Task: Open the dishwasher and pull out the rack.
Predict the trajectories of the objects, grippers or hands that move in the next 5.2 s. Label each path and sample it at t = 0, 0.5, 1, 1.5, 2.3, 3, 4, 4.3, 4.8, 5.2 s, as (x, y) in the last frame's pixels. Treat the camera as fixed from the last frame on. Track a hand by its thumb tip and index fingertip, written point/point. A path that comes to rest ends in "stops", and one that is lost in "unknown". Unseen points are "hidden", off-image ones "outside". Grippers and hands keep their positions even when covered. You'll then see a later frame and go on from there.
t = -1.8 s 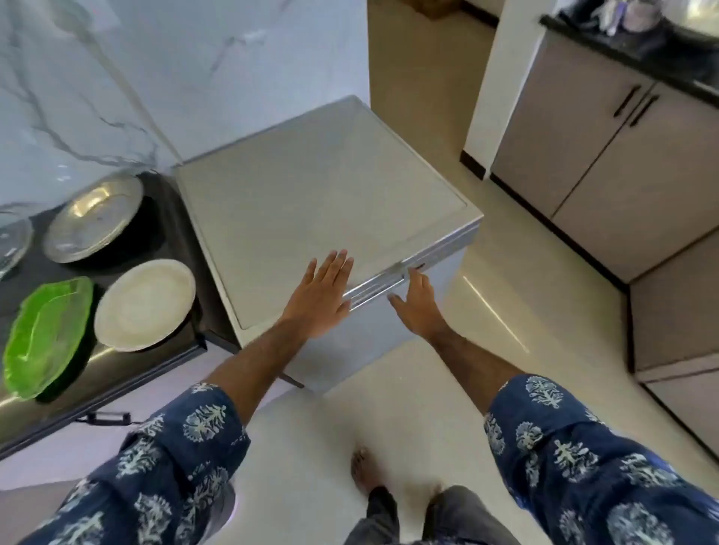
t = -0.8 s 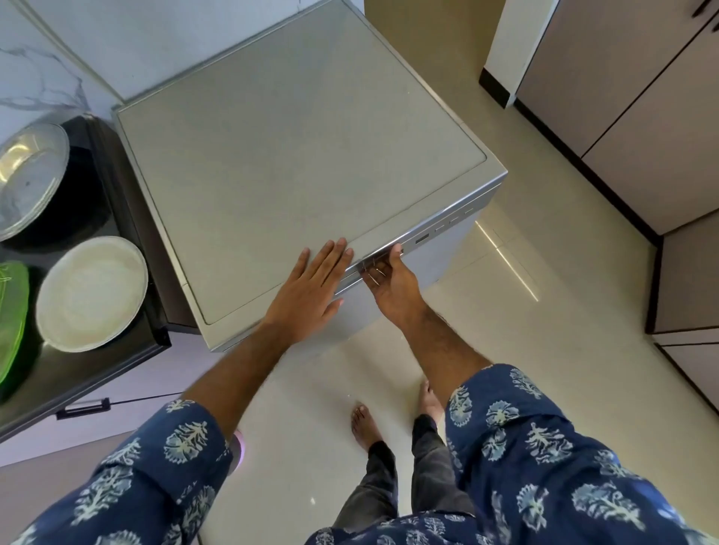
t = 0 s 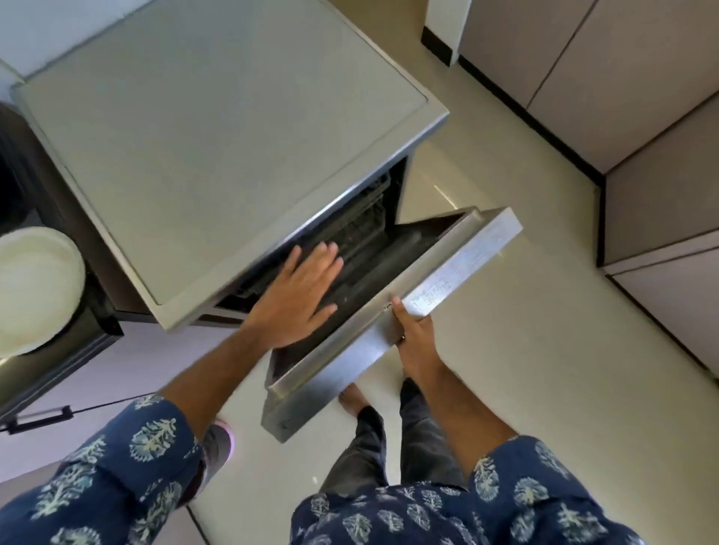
dishwasher door: (376, 303) (411, 336) (412, 345) (389, 346) (405, 343) stops
upper wire dishwasher rack: (348, 219) (348, 219) (348, 219) (348, 219) (348, 219) (315, 243) (346, 277) (364, 291) (377, 306) (384, 311)
left hand: (335, 302)/(334, 257) (420, 420)/(414, 382) (438, 444)/(440, 408) (434, 437)/(444, 408) (394, 361)/(396, 335) (292, 244)/(307, 202) (293, 246)/(306, 203) (282, 251)/(308, 204) (262, 287)/(301, 239) (262, 293)/(297, 255)
right hand: (391, 297)/(394, 300) (452, 382)/(463, 386) (460, 415)/(476, 382) (456, 415)/(465, 385) (410, 353)/(412, 330) (309, 244)/(328, 236) (387, 321)/(390, 321) (406, 349)/(408, 347) (428, 376)/(429, 369) (435, 384)/(435, 378)

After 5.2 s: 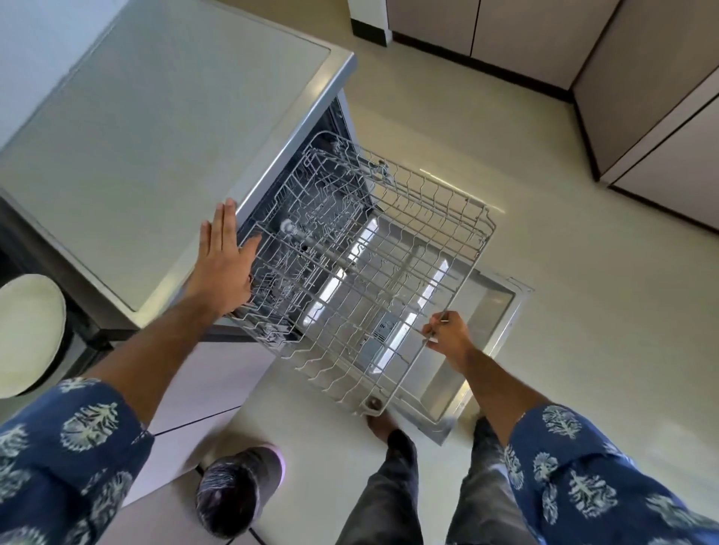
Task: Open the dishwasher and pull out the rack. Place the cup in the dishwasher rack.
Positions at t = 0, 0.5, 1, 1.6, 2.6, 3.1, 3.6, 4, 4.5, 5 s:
upper wire dishwasher rack: (362, 270) (364, 269) (343, 267) stops
left hand: (230, 278)/(252, 233) (255, 286)/(265, 252) (326, 383)/(289, 347) outside outside outside outside outside outside outside
right hand: (434, 327)/(433, 320) (432, 327)/(444, 316) (394, 348)/(380, 295) outside outside outside outside outside outside outside

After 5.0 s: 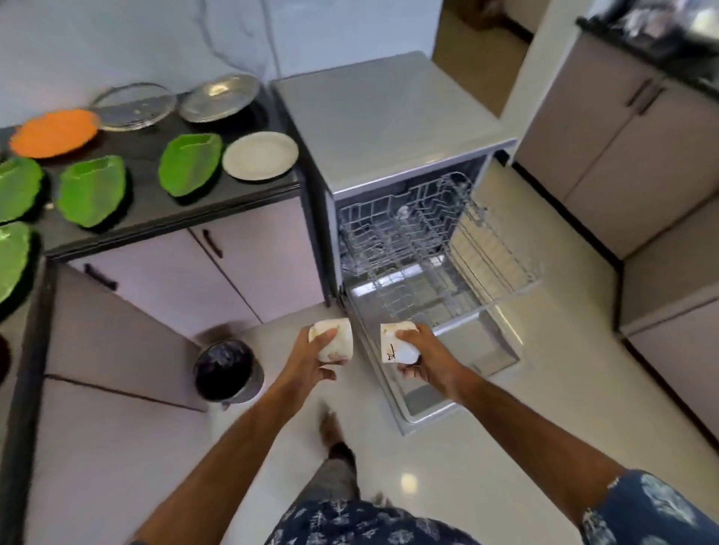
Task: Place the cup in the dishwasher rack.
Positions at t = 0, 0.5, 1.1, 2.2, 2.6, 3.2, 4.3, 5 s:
small white cup: (333, 340) (380, 285) (403, 303) (397, 313) (399, 300) stops
white cup with dark motif: (399, 343) (425, 299) (409, 316) stops
left hand: (336, 333)/(331, 329) (390, 280)/(384, 266) (394, 295)/(415, 284) (397, 307)/(409, 300) (395, 291)/(400, 282) (274, 286)/(243, 261) outside outside
right hand: (394, 334)/(399, 331) (415, 308)/(426, 291) (403, 324)/(410, 305) (404, 324)/(412, 312) (420, 299)/(421, 290) (300, 272)/(277, 237) outside outside

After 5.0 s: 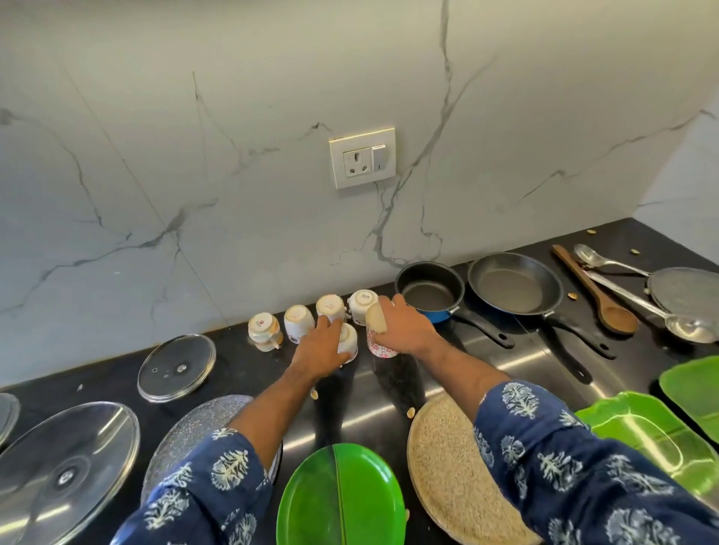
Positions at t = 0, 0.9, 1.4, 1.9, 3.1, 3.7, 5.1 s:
small white patterned cup: (345, 342) (440, 462) outside hidden hidden hidden hidden
red floral mug: (381, 331) outside hidden hidden hidden hidden hidden
left hand: (351, 354)/(341, 321) (452, 478)/(428, 444) outside unknown
right hand: (369, 336)/(382, 307) outside unknown

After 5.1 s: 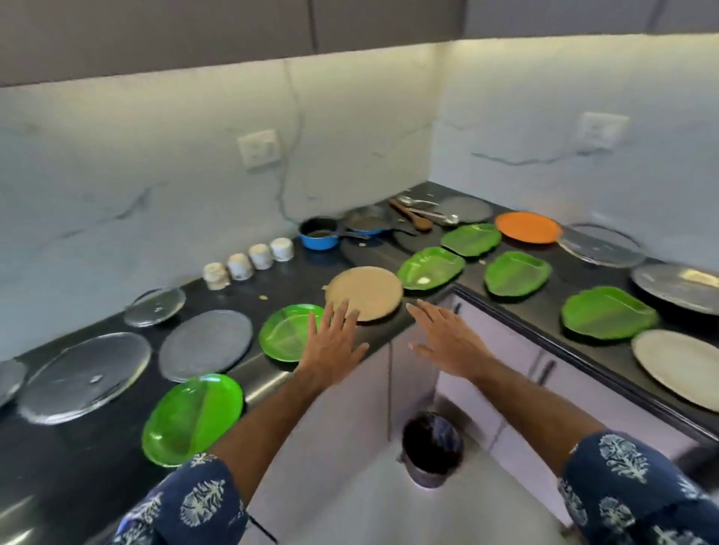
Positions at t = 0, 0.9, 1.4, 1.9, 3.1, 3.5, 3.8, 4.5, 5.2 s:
white cup with orange pattern: (216, 275) (216, 275) (217, 273) (234, 267) outside outside outside outside outside
white cup with dark flowers: (239, 266) (239, 266) (237, 269) (274, 261) outside outside outside outside outside
left hand: (364, 344)/(353, 309) (217, 278)/(202, 268) (224, 280)/(212, 264) (245, 272)/(227, 265) outside outside outside outside outside
right hand: (411, 345)/(412, 304) (245, 270)/(239, 253) (235, 273)/(230, 255) (268, 266)/(278, 251) outside outside outside outside outside

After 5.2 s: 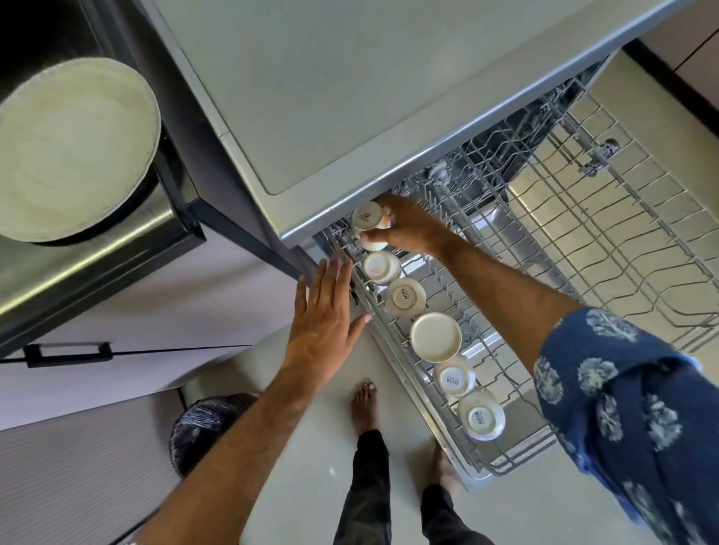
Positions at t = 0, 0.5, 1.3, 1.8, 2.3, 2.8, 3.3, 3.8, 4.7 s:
white cup with orange pattern: (371, 221) (362, 234) hidden hidden hidden hidden hidden hidden (416, 315)
white cup with patterned rim: outside outside outside outside outside outside hidden hidden (467, 446)
small round white cup: outside outside outside outside outside outside hidden hidden (599, 479)
left hand: (368, 310)/(342, 261) (357, 321)/(342, 262) (184, 513)/(119, 445) unknown
right hand: (365, 242)/(371, 208) (372, 254)/(357, 223) (232, 486)/(169, 414) unknown

